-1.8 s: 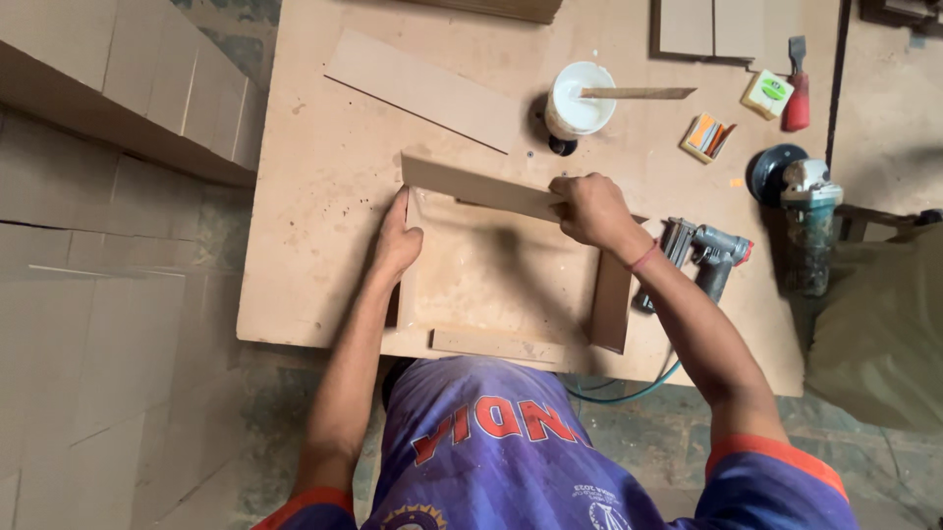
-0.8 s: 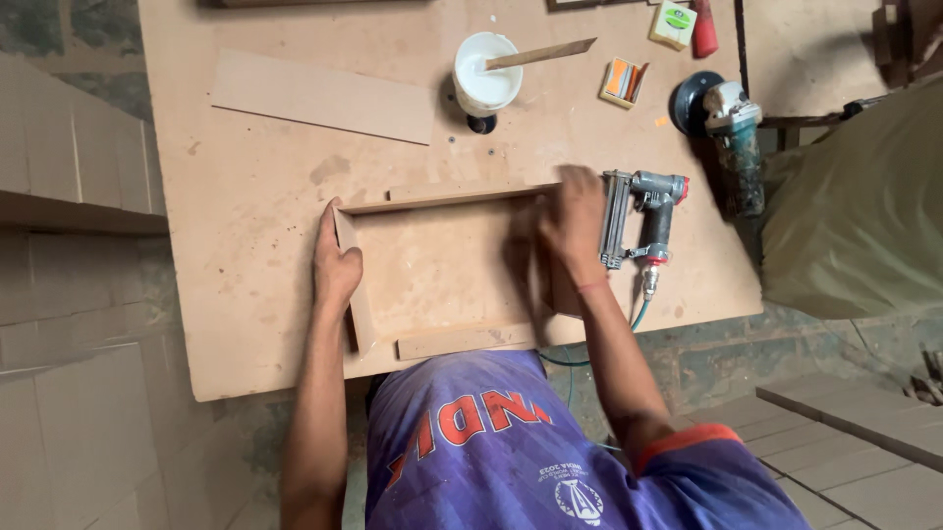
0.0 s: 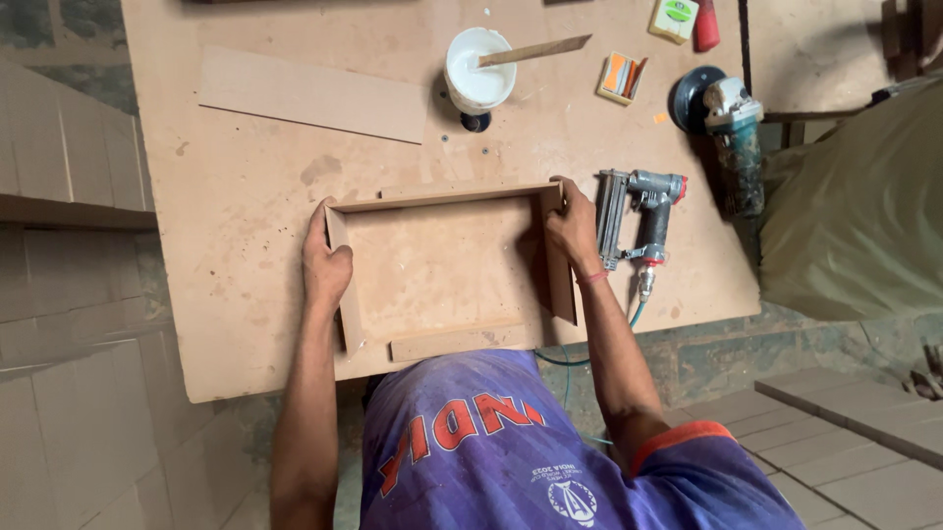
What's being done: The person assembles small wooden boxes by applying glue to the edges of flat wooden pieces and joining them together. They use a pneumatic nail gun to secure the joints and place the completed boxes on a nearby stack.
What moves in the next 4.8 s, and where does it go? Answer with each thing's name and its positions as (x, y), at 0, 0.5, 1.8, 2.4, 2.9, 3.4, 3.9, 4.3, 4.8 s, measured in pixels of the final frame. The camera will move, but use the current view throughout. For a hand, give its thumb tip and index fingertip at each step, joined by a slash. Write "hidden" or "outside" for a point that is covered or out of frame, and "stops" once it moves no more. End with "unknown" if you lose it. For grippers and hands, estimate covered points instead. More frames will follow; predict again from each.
long wooden panel: (445, 194) (436, 196) (485, 228) stops
long wooden panel: (312, 94) (312, 94) (293, 144) (495, 213) (514, 417) (512, 384) (513, 372) (512, 366) (509, 366)
short wooden panel: (346, 280) (340, 284) (338, 317) (381, 276) (386, 288) (389, 291) (387, 293) stops
short wooden panel: (558, 255) (551, 255) (595, 289) stops
left hand: (340, 253)/(330, 199) (336, 256)/(329, 205) (285, 277)/(269, 262) (394, 286)/(356, 235) (396, 298)/(371, 242) (393, 302)/(376, 245) stops
right hand: (556, 213)/(554, 179) (548, 218)/(544, 182) (328, 179)/(320, 118) (496, 242)/(502, 221) (527, 411)/(536, 397) (522, 384)/(532, 369) (526, 372)/(535, 358) (522, 368)/(527, 354) (518, 368)/(533, 356)

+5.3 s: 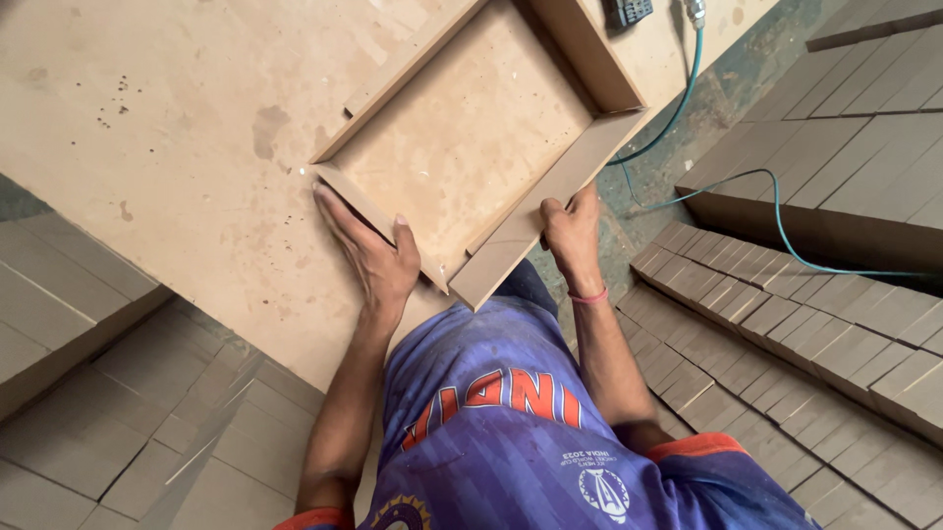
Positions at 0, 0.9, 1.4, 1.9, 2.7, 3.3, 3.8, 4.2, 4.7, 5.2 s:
long wooden panel: (542, 208) (545, 200) (539, 196) (535, 201) (490, 225) (479, 227) (490, 229) stops
short wooden panel: (383, 225) (380, 228) (373, 217) (373, 214) (437, 270) stops
short wooden panel: (584, 49) (584, 49) (584, 49) (584, 49) (558, 61) (558, 75) (573, 84) (569, 88) (561, 85) (556, 86)
gray and red pneumatic nail gun: (641, 9) (641, 9) (641, 9) (641, 9) (641, 9) (641, 9) (641, 9) outside (682, 97) (672, 104)
left hand: (401, 226)/(333, 195) (442, 299)/(433, 280) (444, 292)/(442, 276) (441, 294)/(441, 276) (593, 159)/(604, 100) (583, 145)/(580, 99) (586, 140)/(583, 102) (585, 134)/(580, 101) (586, 144)/(584, 110) (583, 144)/(582, 108)
right hand: (551, 203)/(561, 176) (532, 198)/(568, 167) (503, 267)/(486, 235) (503, 267)/(489, 250) (602, 137)/(596, 127) (583, 132)/(582, 130) (612, 63)/(609, 48) outside (652, 107)/(637, 111) (646, 120)/(630, 119)

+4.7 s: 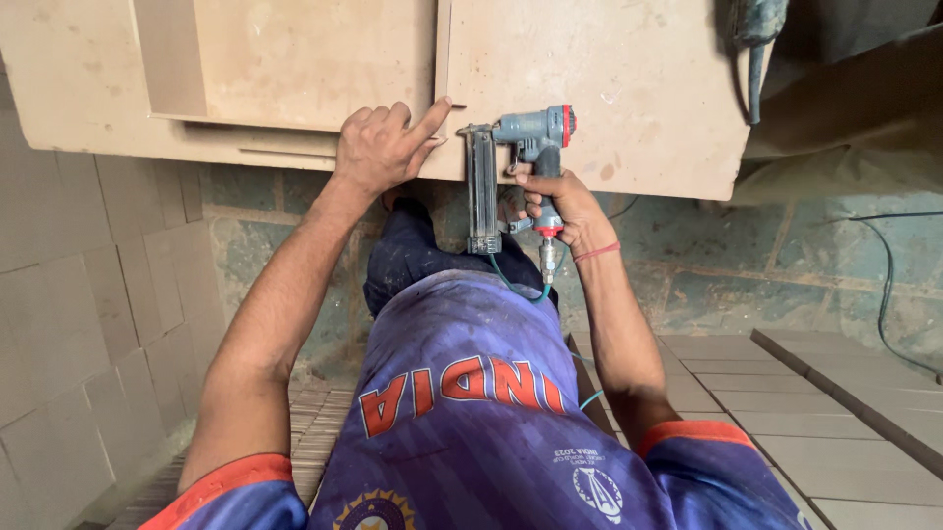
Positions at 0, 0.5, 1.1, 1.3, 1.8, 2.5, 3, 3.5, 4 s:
long wooden panel: (295, 125) (298, 123) (301, 120) (298, 122) (297, 125) (279, 139) (266, 149) stops
short wooden panel: (441, 54) (442, 55) (442, 51) (437, 54) (444, 48) (430, 57) (430, 80) stops
gray and red pneumatic nail gun: (517, 169) (510, 171) (512, 169) (511, 168) (513, 173) (530, 135) (469, 219) stops
left hand: (437, 142)/(446, 101) (435, 140)/(446, 98) (436, 139)/(446, 91) (432, 137)/(445, 88) (429, 135)/(441, 79) (416, 145)/(419, 96) (452, 202)/(449, 199) (449, 205)/(442, 193) (447, 210)/(437, 193)
right hand: (521, 179)/(512, 173) (511, 187)/(504, 175) (510, 194)/(504, 177) (513, 193)/(508, 178) (518, 205)/(511, 182) (552, 162)/(542, 136) (494, 275)/(475, 206) stops

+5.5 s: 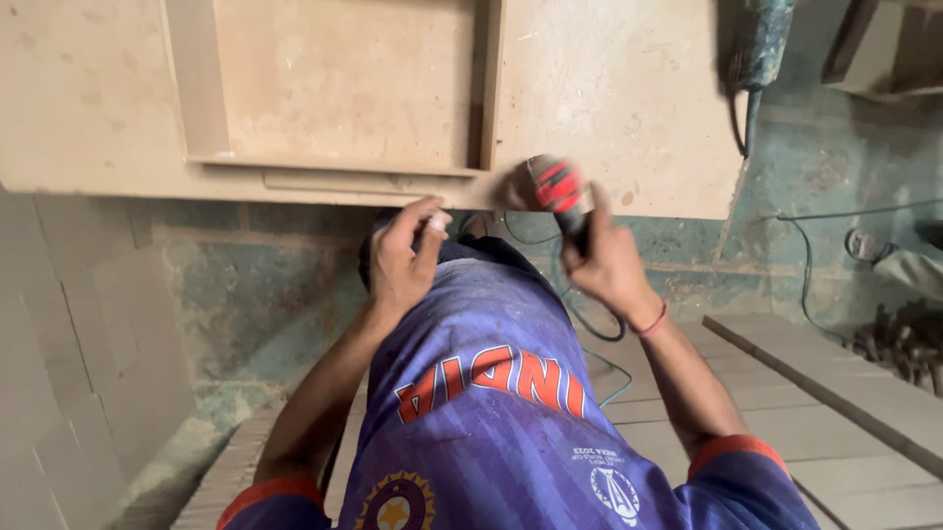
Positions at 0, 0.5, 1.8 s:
gray and red pneumatic nail gun: (560, 199) (642, 137) (649, 45)
left hand: (443, 220)/(442, 201) (530, 109)/(529, 90) (614, 77)/(580, 88)
right hand: (567, 244)/(585, 182) (683, 141)/(653, 152) (673, 41)/(640, 44)

